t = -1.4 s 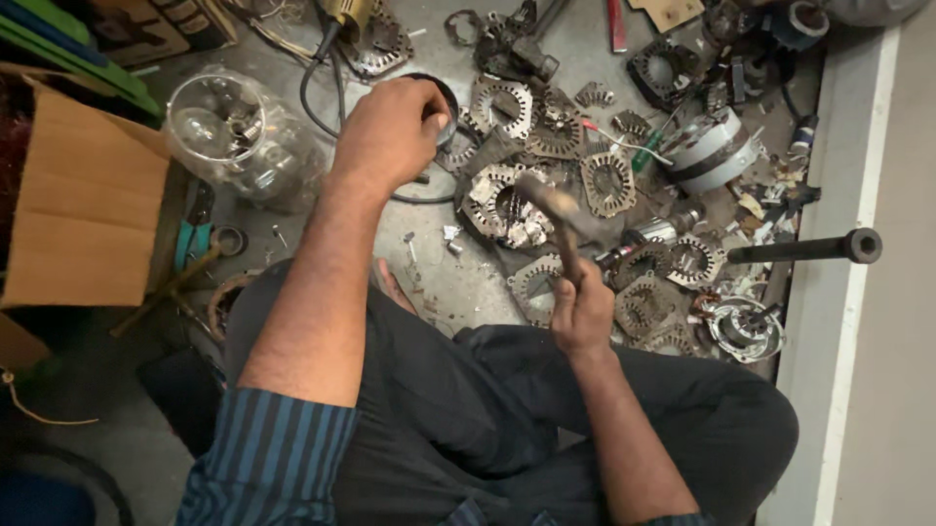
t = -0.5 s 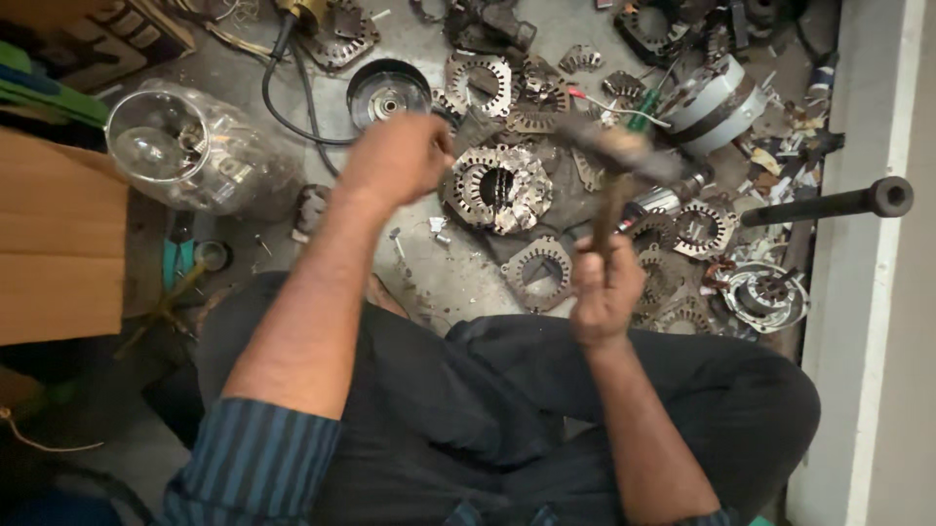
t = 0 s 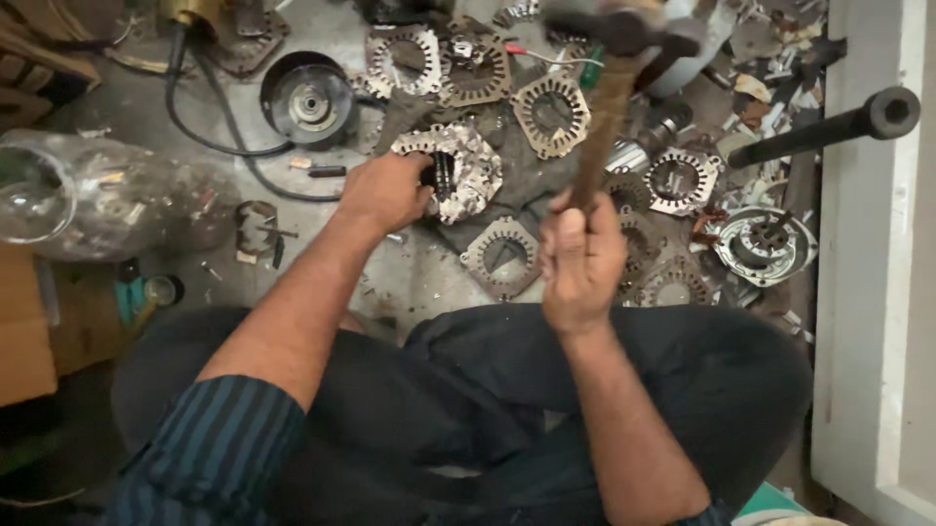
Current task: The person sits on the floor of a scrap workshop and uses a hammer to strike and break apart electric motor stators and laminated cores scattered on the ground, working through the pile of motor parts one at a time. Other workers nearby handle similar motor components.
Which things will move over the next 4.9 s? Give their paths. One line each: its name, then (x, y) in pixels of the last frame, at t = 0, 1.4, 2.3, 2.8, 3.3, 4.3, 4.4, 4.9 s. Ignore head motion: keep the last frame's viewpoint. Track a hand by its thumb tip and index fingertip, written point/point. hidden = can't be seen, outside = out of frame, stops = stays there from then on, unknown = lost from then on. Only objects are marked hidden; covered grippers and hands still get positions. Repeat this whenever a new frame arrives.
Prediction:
wooden-handled hammer: (610, 102) (543, 110) (612, 97) (509, 139) (486, 161) (511, 150) (568, 137) (556, 166)
left hand: (425, 191)/(426, 172) (427, 167)/(418, 136) (394, 172)/(403, 162) (380, 160)/(375, 138) (341, 153)/(335, 168) (317, 127)/(313, 126) (321, 132)/(318, 131) (359, 189)/(363, 167)
right hand: (571, 216)/(558, 210) (538, 212)/(526, 212) (583, 194)/(562, 198) (516, 226)/(512, 225) (503, 234)/(512, 230) (526, 217)/(537, 221) (550, 226)/(549, 223) (533, 257)/(529, 249)

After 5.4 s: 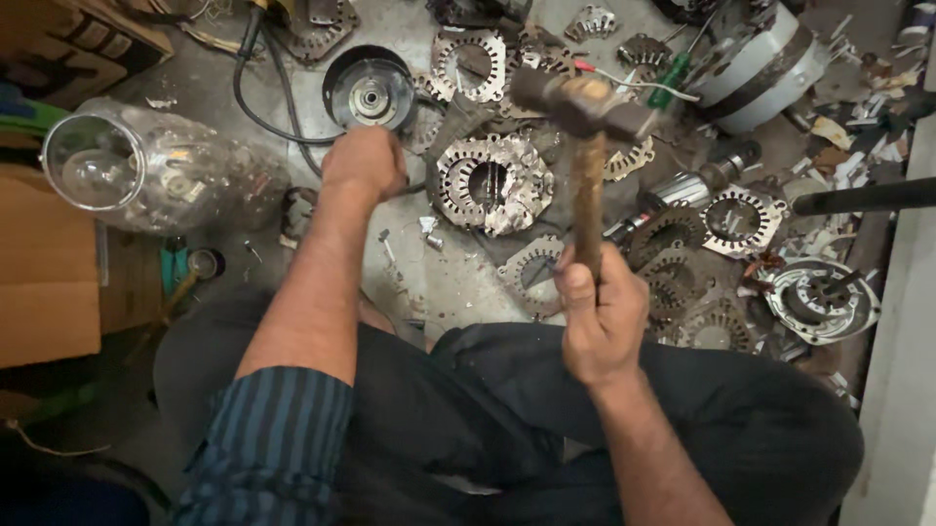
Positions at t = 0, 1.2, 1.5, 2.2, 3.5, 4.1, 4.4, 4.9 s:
wooden-handled hammer: (588, 168) (596, 150) (589, 149) (585, 148) (523, 196) (490, 209) (706, 408) (710, 317)
left hand: (394, 174)/(395, 164) (470, 184)/(471, 171) (474, 182)/(475, 181) (479, 178)/(473, 171) (310, 42)/(288, 42) (366, 104)/(369, 93) (406, 188)/(418, 149) (407, 180)/(408, 158)
right hand: (576, 264)/(563, 268) (584, 231)/(565, 248) (578, 232)/(562, 250) (575, 232)/(560, 248) (545, 248)/(564, 253) (519, 252)/(538, 255) (608, 338)/(605, 333) (605, 240)/(586, 274)

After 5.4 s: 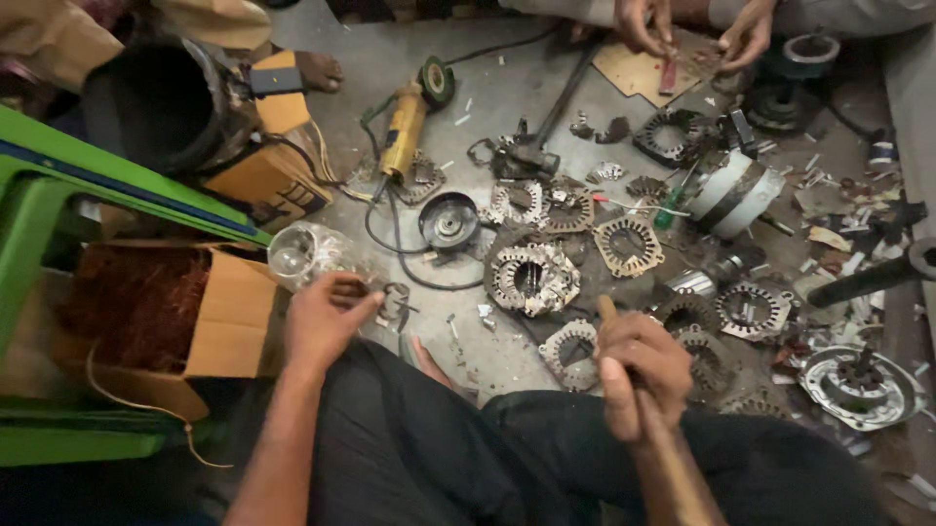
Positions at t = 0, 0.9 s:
wooden-handled hammer: (665, 446) (585, 432)
left hand: (380, 297)/(361, 280) (390, 260)/(372, 248)
right hand: (604, 363)/(607, 366) (537, 353)/(554, 358)

